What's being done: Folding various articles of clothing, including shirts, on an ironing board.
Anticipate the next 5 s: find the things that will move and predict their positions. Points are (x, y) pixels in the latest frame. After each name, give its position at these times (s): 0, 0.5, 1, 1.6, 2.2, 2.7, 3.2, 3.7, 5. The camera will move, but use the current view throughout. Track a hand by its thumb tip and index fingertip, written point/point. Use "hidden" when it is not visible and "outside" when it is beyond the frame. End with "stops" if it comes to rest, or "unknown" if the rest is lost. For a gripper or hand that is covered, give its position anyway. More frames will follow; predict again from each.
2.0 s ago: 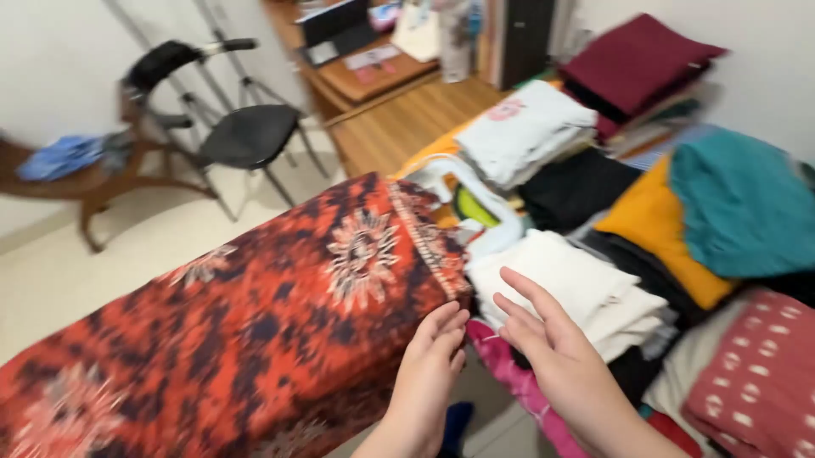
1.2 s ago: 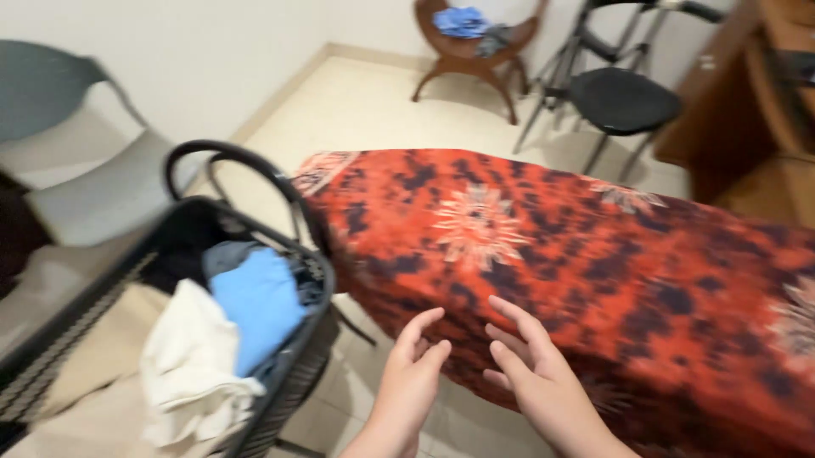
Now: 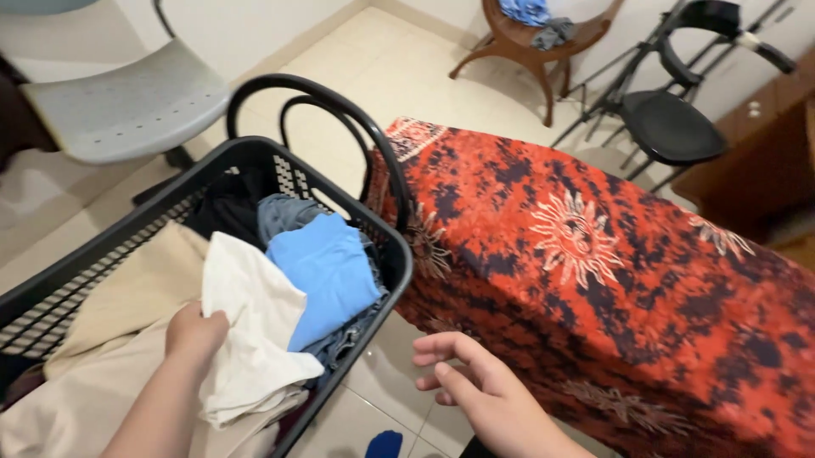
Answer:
white V-neck shirt: (252, 328) (375, 308) (772, 354) outside (743, 243) (725, 232) outside outside (753, 288)
left hand: (227, 316)/(219, 307) (325, 262)/(367, 229) (548, 388)/(555, 333) (655, 127)/(641, 116) (534, 242)/(506, 219) (521, 235)/(515, 216) (563, 244)/(563, 227) (611, 147)/(606, 148) (494, 289)/(497, 293)
right hand: (439, 367)/(420, 350) (483, 302)/(551, 222) (697, 229)/(624, 230) outside (702, 282)/(713, 246) (673, 272)/(677, 259) outside outside outside/(801, 440)

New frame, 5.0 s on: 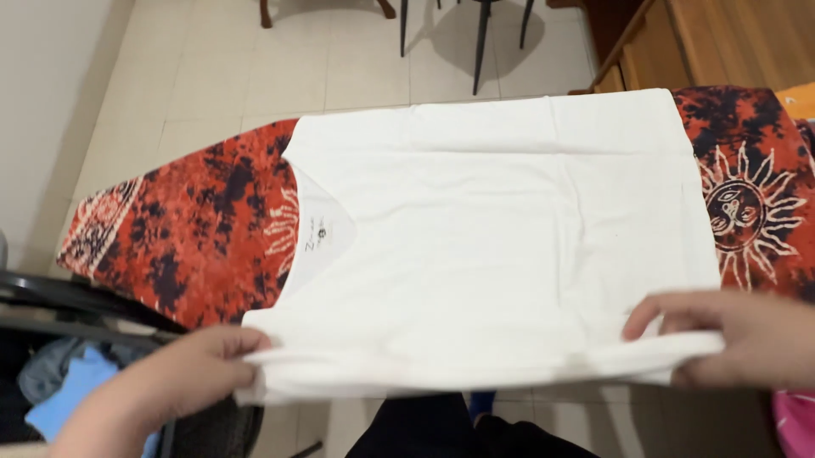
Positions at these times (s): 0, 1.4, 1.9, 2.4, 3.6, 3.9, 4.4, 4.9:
white V-neck shirt: (490, 248) (491, 265) (499, 230) (489, 222) (482, 239) (498, 223) (498, 234) (508, 219)
left hand: (262, 372)/(277, 367) (252, 376)/(244, 391) (239, 185)/(255, 181) (253, 305)/(245, 318) (325, 284)/(310, 243) (468, 278)/(442, 223) (326, 266)/(296, 225) (381, 196)/(369, 152)
right hand: (684, 377)/(649, 336) (676, 356)/(665, 350) (739, 184)/(694, 197) (667, 291)/(680, 266) (536, 283)/(540, 229) (480, 274)/(494, 215) (661, 258)/(699, 212) (498, 228)/(493, 178)

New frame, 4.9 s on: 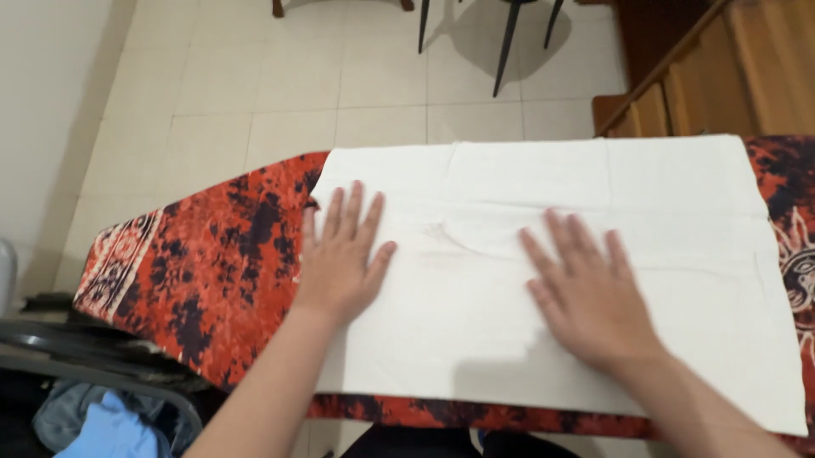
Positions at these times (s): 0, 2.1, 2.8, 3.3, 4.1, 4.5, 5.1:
white V-neck shirt: (535, 274) (522, 268) (501, 274) (531, 259) (519, 259) (518, 260) (512, 253)
left hand: (393, 242)/(378, 191) (284, 202)/(293, 194) (283, 229)/(263, 176) (416, 229)/(407, 191) (318, 170)/(306, 169) (308, 169)/(296, 148) (544, 254)/(548, 204)
right hand: (524, 282)/(518, 226) (748, 270)/(725, 238) (733, 306)/(688, 274) (503, 256)/(498, 201) (736, 160)/(739, 175) (725, 167)/(759, 165) (698, 276)/(674, 268)

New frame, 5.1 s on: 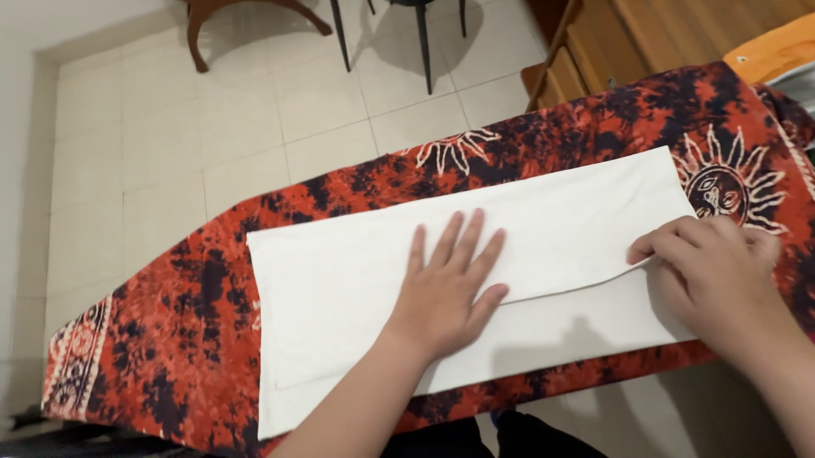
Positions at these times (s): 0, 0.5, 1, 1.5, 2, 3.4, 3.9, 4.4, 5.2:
white V-neck shirt: (474, 286) (480, 294) (474, 299) (477, 305) (483, 296) (482, 306) (484, 295) (465, 348) (411, 316)
left hand: (501, 286)/(495, 232) (500, 287)/(491, 229) (294, 296)/(266, 260) (379, 281)/(360, 237) (451, 271)/(430, 220) (407, 379)/(376, 327) (424, 408)/(412, 361) (412, 371)/(424, 319) (428, 317)/(401, 290)
right hand: (656, 270)/(632, 267) (488, 289)/(478, 231) (607, 205)/(622, 146) (518, 247)/(511, 197) (491, 259)/(490, 202) (644, 281)/(678, 232) (674, 270)/(733, 257) (602, 289)/(595, 248) (496, 299)/(513, 230)

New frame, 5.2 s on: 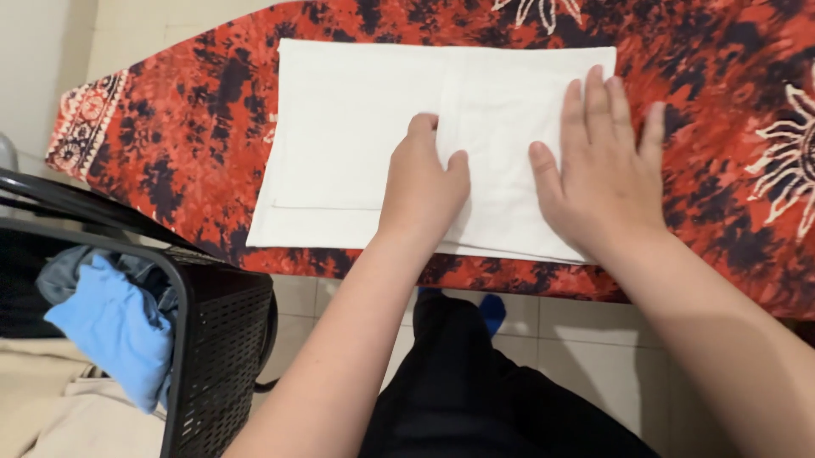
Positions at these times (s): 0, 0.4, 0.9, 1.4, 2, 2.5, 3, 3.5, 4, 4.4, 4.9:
white V-neck shirt: (439, 150) (431, 164) (440, 158) (428, 139) (319, 133) (318, 129) (330, 132) (324, 117) (327, 117) (333, 139) (294, 102)
left hand: (457, 153)/(436, 123) (515, 178)/(511, 114) (534, 183)/(511, 120) (436, 84)/(462, 63) (304, 126)/(322, 97) (303, 120)/(292, 84) (364, 129)/(351, 71) (293, 65)/(287, 61) (331, 50)/(327, 10) (356, 76)/(336, 21) (297, 72)/(349, 83)
right hand: (535, 149)/(578, 83) (542, 137)/(564, 66) (574, 147)/(623, 99) (538, 106)/(569, 110) (389, 102)/(390, 81) (350, 112)/(374, 52) (379, 95)/(404, 34) (353, 152)/(373, 88) (326, 210)/(323, 143) (385, 182)/(401, 132) (309, 131)/(333, 73)

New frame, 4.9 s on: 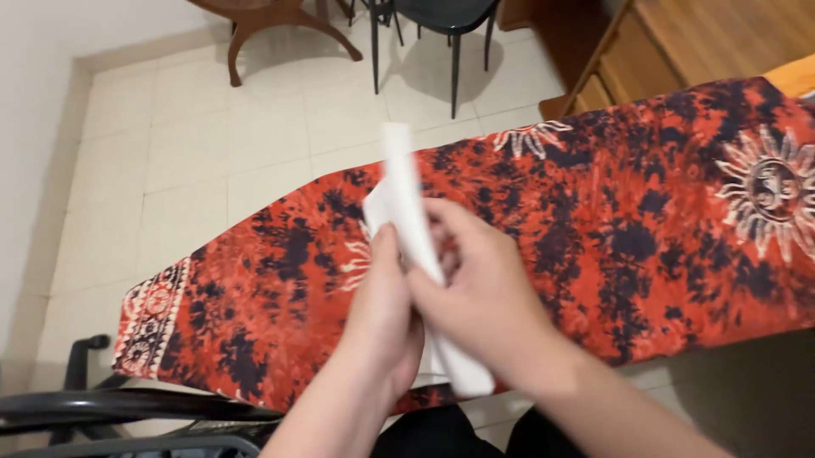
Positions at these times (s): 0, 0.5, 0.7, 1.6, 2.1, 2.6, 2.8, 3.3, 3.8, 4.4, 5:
white V-neck shirt: (418, 254) (663, 354) (758, 418) outside outside outside outside outside outside outside hidden
left hand: (387, 225)/(417, 222) (662, 293)/(809, 299) outside outside outside outside outside outside outside outside outside
right hand: (418, 271)/(420, 222) outside outside outside outside outside outside outside outside outside outside

